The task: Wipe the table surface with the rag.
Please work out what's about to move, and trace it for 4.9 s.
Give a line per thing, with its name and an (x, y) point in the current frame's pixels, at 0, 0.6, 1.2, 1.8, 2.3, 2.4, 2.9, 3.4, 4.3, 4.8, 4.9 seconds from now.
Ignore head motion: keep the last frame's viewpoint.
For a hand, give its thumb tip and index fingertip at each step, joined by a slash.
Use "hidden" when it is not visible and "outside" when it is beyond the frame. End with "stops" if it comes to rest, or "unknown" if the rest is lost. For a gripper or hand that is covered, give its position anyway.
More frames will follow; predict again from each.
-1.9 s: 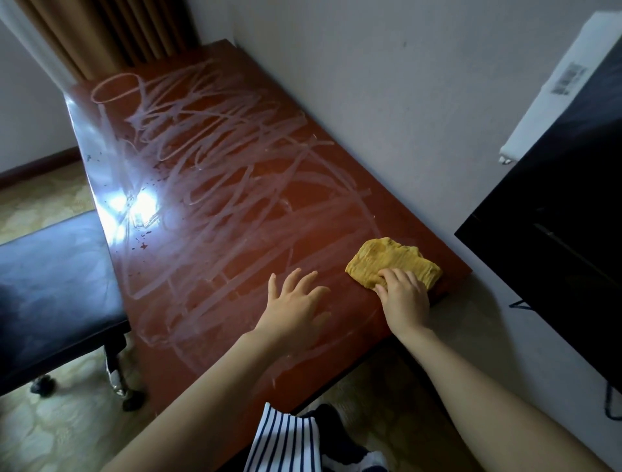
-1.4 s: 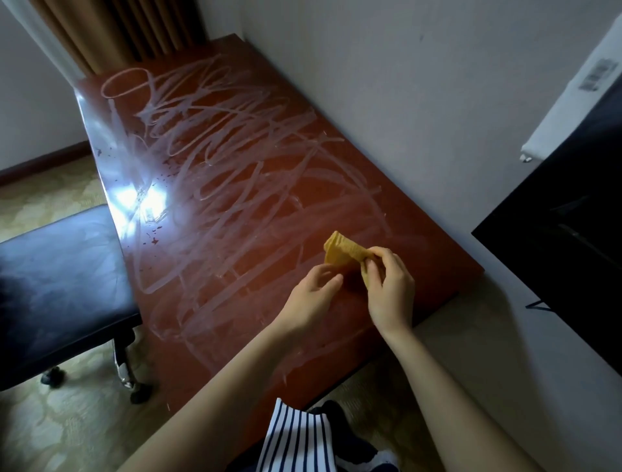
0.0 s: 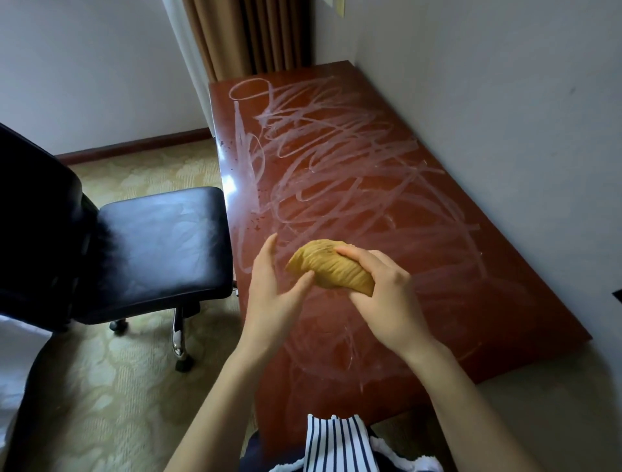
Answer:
yellow rag: (330, 265) (373, 349) (468, 306) (390, 368) (487, 318) (497, 307) (438, 366) (532, 317) (415, 357) (353, 374) (322, 379)
left hand: (313, 267)/(286, 230) (361, 329)/(364, 330) (379, 341)/(382, 332) (367, 347)/(368, 339) (395, 383)/(396, 342) (397, 384)/(397, 336) (405, 402)/(399, 328) (405, 392)/(402, 332) (359, 359)/(352, 320) (291, 437)/(254, 360) (272, 445)/(238, 367)
right hand: (351, 289)/(336, 244) (362, 379)/(381, 316) (479, 323)/(481, 296) (393, 390)/(381, 362) (499, 343)/(492, 315) (501, 326)/(502, 304) (449, 392)/(434, 364) (543, 342)/(538, 316) (421, 385)/(408, 354) (354, 396)/(341, 364) (319, 401)/(310, 368)

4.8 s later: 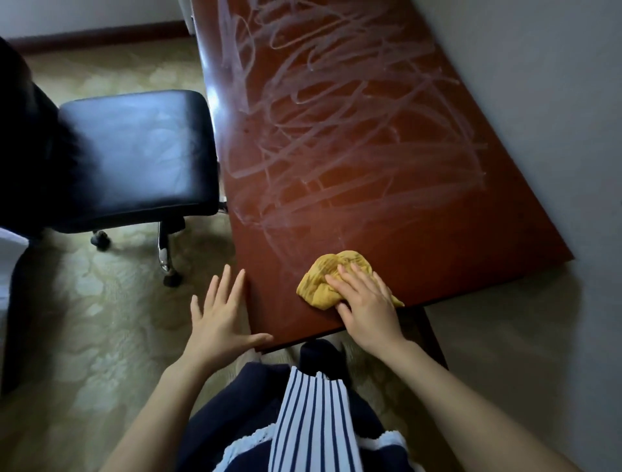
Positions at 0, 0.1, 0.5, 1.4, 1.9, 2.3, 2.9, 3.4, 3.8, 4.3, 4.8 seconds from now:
yellow rag: (337, 279) (306, 282) (249, 314) (325, 241) (311, 307) (276, 254) (255, 310) (359, 275) (312, 215) (263, 267) (357, 289)
left hand: (274, 331)/(237, 263) (255, 337)/(220, 268) (222, 348)/(202, 280) (244, 325)/(219, 269) (274, 342)/(237, 274) (251, 337)/(202, 289) (208, 337)/(194, 283) (271, 333)/(244, 260) (256, 328)/(226, 262) (236, 295)/(214, 244) (298, 284)/(285, 243)
right hand: (337, 298)/(325, 270) (302, 301)/(294, 272) (242, 353)/(240, 321) (298, 253)/(316, 225) (316, 335)/(299, 320) (280, 271)/(268, 261) (258, 338)/(244, 327) (361, 296)/(345, 276) (298, 224)/(299, 205) (248, 290)/(245, 266) (350, 315)/(346, 286)

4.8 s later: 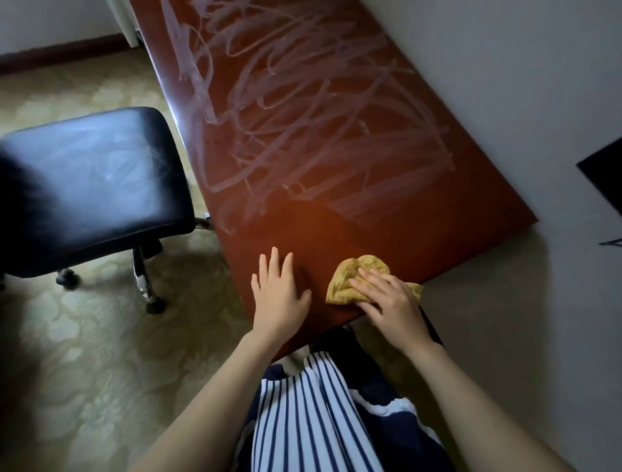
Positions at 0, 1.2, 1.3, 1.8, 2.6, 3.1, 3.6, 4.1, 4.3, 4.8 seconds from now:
yellow rag: (362, 279) (355, 209) (358, 223) (409, 179) (334, 207) (434, 217) (487, 153) (414, 163) (399, 192) (486, 187)
left hand: (307, 284)/(287, 246) (336, 243)/(308, 221) (337, 243)/(307, 221) (338, 246)/(310, 219) (330, 240)/(311, 217) (378, 223)/(371, 189) stops
right hand: (358, 305)/(351, 278) (353, 220)/(346, 212) (357, 236)/(347, 228) (413, 194)/(409, 179) (332, 225)/(325, 208) (431, 236)/(434, 215) (485, 161)/(490, 153) (409, 177)/(408, 164) (396, 208)/(394, 191) (485, 199)/(486, 188)

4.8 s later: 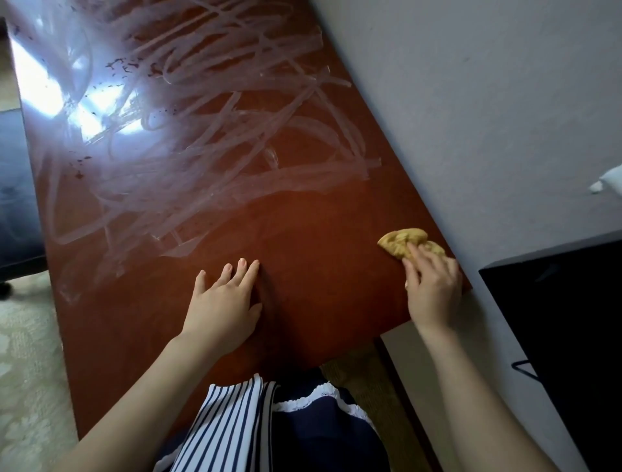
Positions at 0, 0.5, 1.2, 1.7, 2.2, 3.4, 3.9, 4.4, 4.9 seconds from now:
yellow rag: (411, 245) (397, 180) (329, 289) (434, 252) (287, 234) (88, 347) (69, 401) (46, 372) (3, 340)
left hand: (262, 294)/(256, 248) (262, 297)/(256, 249) (256, 299)/(255, 253) (261, 308)/(254, 259) (166, 333)/(138, 290) (26, 370)/(13, 325) (71, 400)/(85, 387) (34, 350)/(40, 344) outside
right hand: (407, 261)/(412, 245) (393, 187)/(399, 174) (326, 309)/(320, 285) (427, 265)/(434, 253) (277, 244)/(283, 227) (68, 379)/(59, 354) (87, 403)/(73, 377) (38, 366)/(118, 323) outside/(35, 314)

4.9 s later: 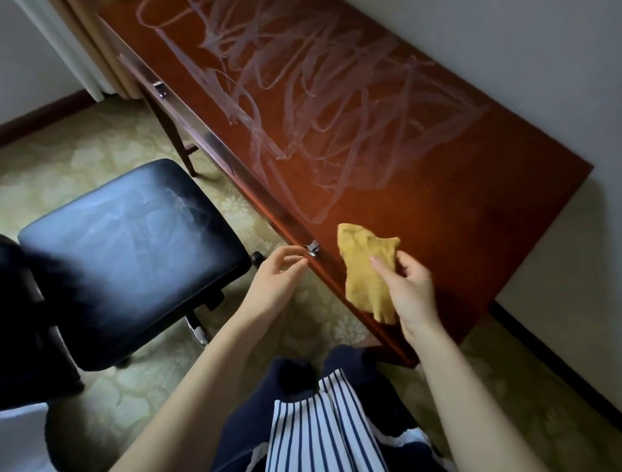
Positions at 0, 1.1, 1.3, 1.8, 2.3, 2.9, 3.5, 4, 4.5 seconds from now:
yellow rag: (368, 271) (344, 188) (318, 179) (355, 222) (402, 153) (370, 200) (456, 165) (389, 156) (398, 239)
left hand: (307, 255)/(312, 249) (294, 231)/(300, 223) (283, 235)/(291, 216) (313, 196)/(301, 161) (350, 210)/(324, 161) (340, 189)/(336, 166) (350, 183)/(339, 161) (349, 180)/(338, 160) (362, 179)/(350, 156)
right hand: (373, 256)/(374, 250) (341, 201)/(336, 186) (312, 194)/(306, 180) (361, 230)/(345, 221) (392, 162)/(397, 149) (370, 205)/(362, 196) (452, 177)/(456, 161) (388, 172)/(385, 152) (409, 248)/(394, 231)

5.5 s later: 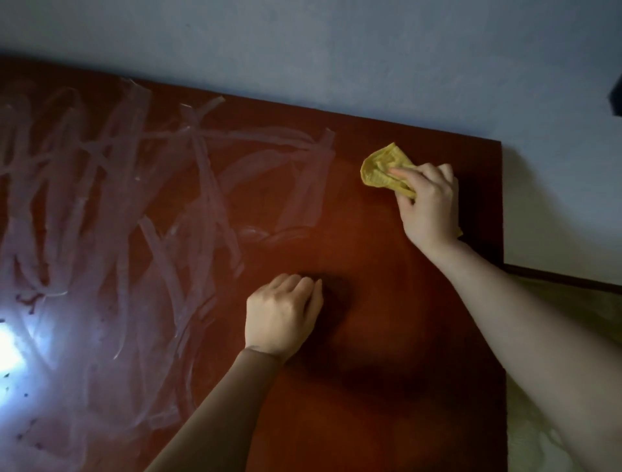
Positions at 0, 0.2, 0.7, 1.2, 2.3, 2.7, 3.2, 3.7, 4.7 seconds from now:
yellow rag: (395, 173) (367, 147) (325, 230) (382, 163) (362, 249) (463, 168) (387, 141) (392, 295) (295, 116)
left hand: (312, 275)/(301, 301) (308, 273)/(300, 297) (295, 267)/(286, 270) (300, 268)/(291, 248) stops
right hand: (400, 190)/(395, 169) (371, 161)/(365, 142) (343, 239)/(317, 227) (397, 180)/(381, 156) (379, 267)/(361, 241) (475, 189)/(470, 164) (393, 153)/(381, 136) (406, 296)/(387, 284) (299, 128)/(288, 114)

